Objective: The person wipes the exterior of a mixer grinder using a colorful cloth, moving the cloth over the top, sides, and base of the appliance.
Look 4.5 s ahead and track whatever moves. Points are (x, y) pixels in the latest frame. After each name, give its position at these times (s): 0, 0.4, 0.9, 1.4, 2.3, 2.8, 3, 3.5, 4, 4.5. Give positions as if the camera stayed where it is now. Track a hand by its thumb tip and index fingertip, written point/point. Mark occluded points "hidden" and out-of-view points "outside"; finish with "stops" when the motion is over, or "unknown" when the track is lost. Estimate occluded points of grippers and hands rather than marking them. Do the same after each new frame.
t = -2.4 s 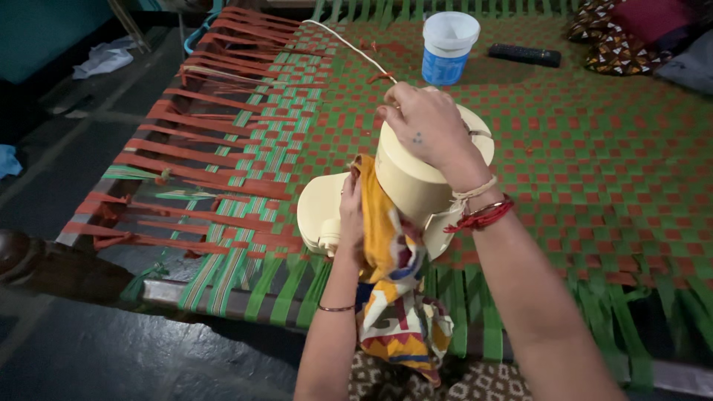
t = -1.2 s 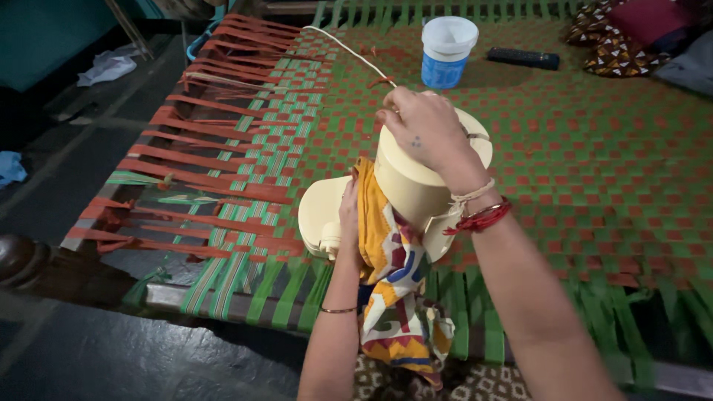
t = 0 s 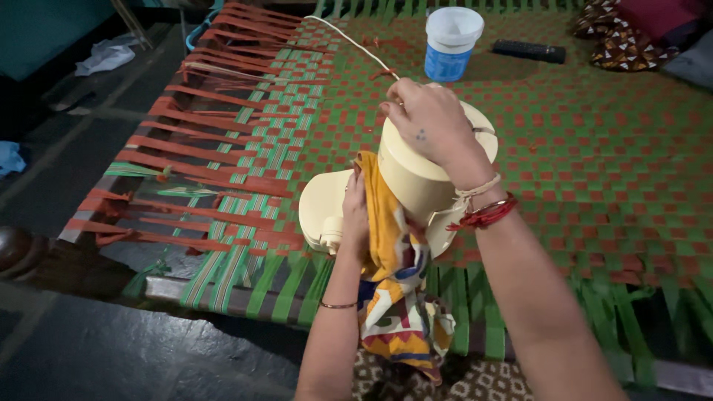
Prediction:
left hand: (391, 197)/(369, 164) (377, 187)/(363, 162) (390, 200)/(372, 166) (398, 203)/(375, 167) (382, 195)/(373, 169) (392, 199)/(375, 166) (401, 209)/(381, 171) (401, 205)/(377, 168) (364, 176)/(372, 173) (381, 192)/(375, 168)

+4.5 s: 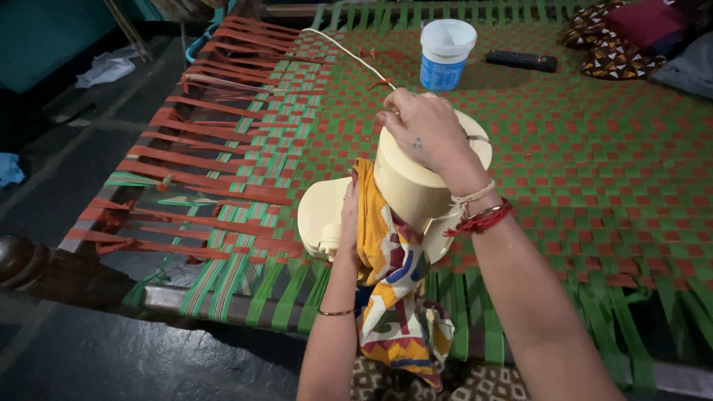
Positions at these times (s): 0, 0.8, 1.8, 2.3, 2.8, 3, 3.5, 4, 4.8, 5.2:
left hand: (379, 198)/(373, 175) (402, 216)/(380, 181) (391, 204)/(372, 174) (377, 196)/(362, 170) (383, 199)/(362, 171) (403, 218)/(379, 183) (400, 209)/(379, 179) (371, 190)/(369, 177) (407, 215)/(375, 176) (401, 209)/(369, 177)

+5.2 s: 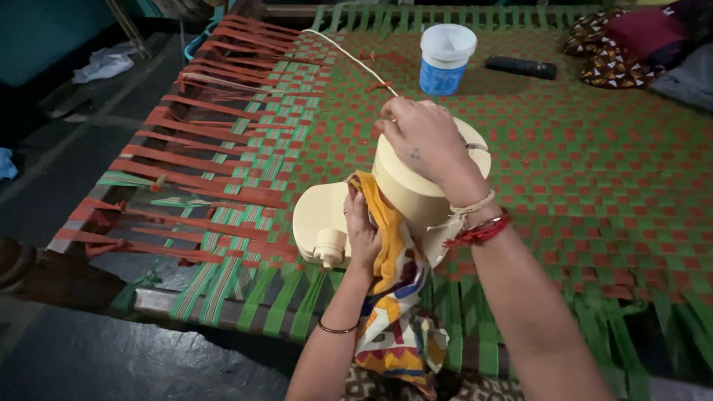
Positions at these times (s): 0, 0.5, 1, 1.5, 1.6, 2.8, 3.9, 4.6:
colorful patterned cloth: (396, 284) (403, 289) (391, 280) (397, 279) (396, 275) (371, 276) (380, 307) (373, 282)
left hand: (395, 216)/(363, 184) (409, 236)/(394, 216) (378, 207)/(355, 181) (398, 207)/(370, 178) (380, 188)/(370, 166) (337, 181)/(337, 177) (354, 257)/(354, 237) (334, 203)/(333, 196)

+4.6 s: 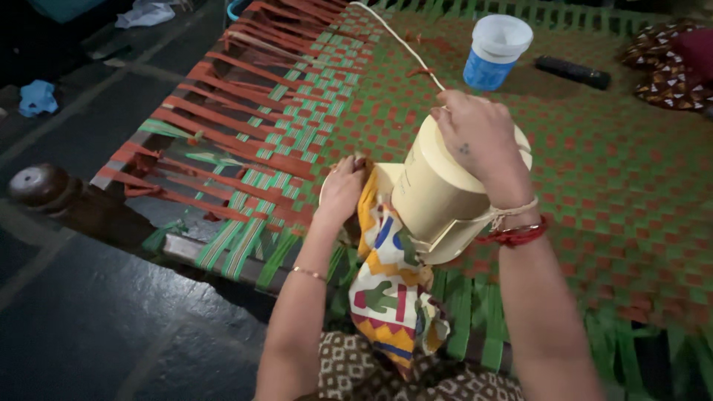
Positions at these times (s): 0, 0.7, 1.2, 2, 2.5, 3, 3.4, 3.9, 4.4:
colorful patterned cloth: (388, 262) (397, 287) (392, 270) (391, 270) (397, 280) (408, 282) (403, 244) (392, 259) (394, 264)
left hand: (361, 178)/(361, 172) (381, 219)/(381, 203) (364, 191)/(362, 177) (385, 185)/(391, 170) (391, 203)/(392, 186) (438, 189)/(430, 163) (417, 117)/(425, 110) (413, 137)/(423, 149) (396, 160)/(400, 163)
right hand: (435, 111)/(441, 102) (436, 111)/(443, 103) (436, 113)/(443, 107) (436, 109)/(442, 105) (433, 108)/(439, 102) (441, 108)/(442, 101) (451, 114)/(447, 81) (442, 111)/(443, 94) (437, 110)/(440, 99)

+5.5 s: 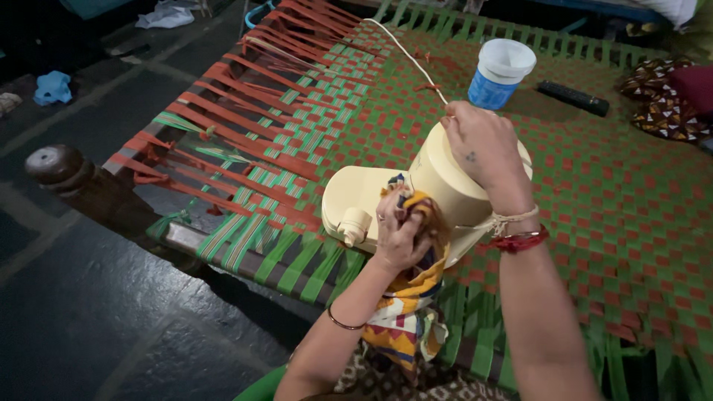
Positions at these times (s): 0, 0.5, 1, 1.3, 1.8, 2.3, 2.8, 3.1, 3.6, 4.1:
colorful patterned cloth: (414, 278) (415, 278) (409, 272) (408, 255) (391, 266) (387, 262) (395, 254) (424, 233) (458, 247) (450, 245)
left hand: (431, 230)/(418, 205) (430, 232)/(422, 214) (411, 198)/(402, 174) (419, 168)/(419, 143) (407, 166)/(404, 162) (377, 165)/(371, 165) (376, 171)/(360, 152) (387, 165)/(432, 133) (450, 144)/(459, 108) (441, 148)/(452, 113)
right hand: (446, 118)/(449, 113) (444, 120)/(449, 112) (448, 120)/(451, 113) (454, 120)/(458, 115) (449, 121)/(452, 114) (448, 120)/(453, 113) (431, 129)/(435, 120) (446, 159)/(450, 139) (482, 155)/(484, 127) (484, 179)/(497, 149)

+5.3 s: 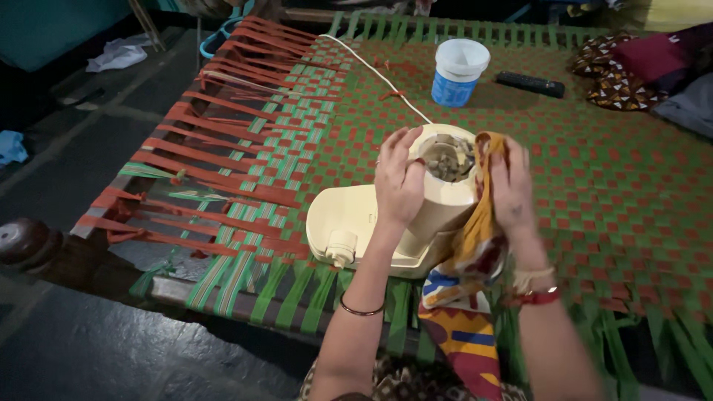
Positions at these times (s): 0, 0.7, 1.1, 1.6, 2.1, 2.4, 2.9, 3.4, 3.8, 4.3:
colorful patterned cloth: (468, 262) (443, 270) (466, 262) (460, 291) (450, 279) (454, 282) (446, 301) (455, 265) (452, 267) (443, 281)
left hand: (416, 163)/(418, 130) (415, 162)/(420, 130) (412, 167)/(416, 136) (409, 192)/(391, 152) (412, 200)/(395, 157) (412, 200)/(393, 158) (344, 182)/(375, 150) (304, 189)/(316, 159) (287, 191)/(306, 162) (310, 184)/(323, 155)
right hand: (493, 157)/(492, 143) (450, 221)/(470, 197) (510, 164)/(512, 149) (490, 197)/(486, 184) (468, 222)/(485, 200) (497, 203)/(513, 181) (414, 234)/(404, 215) (347, 214)/(350, 201) (335, 188)/(339, 179) (360, 241)/(346, 215)

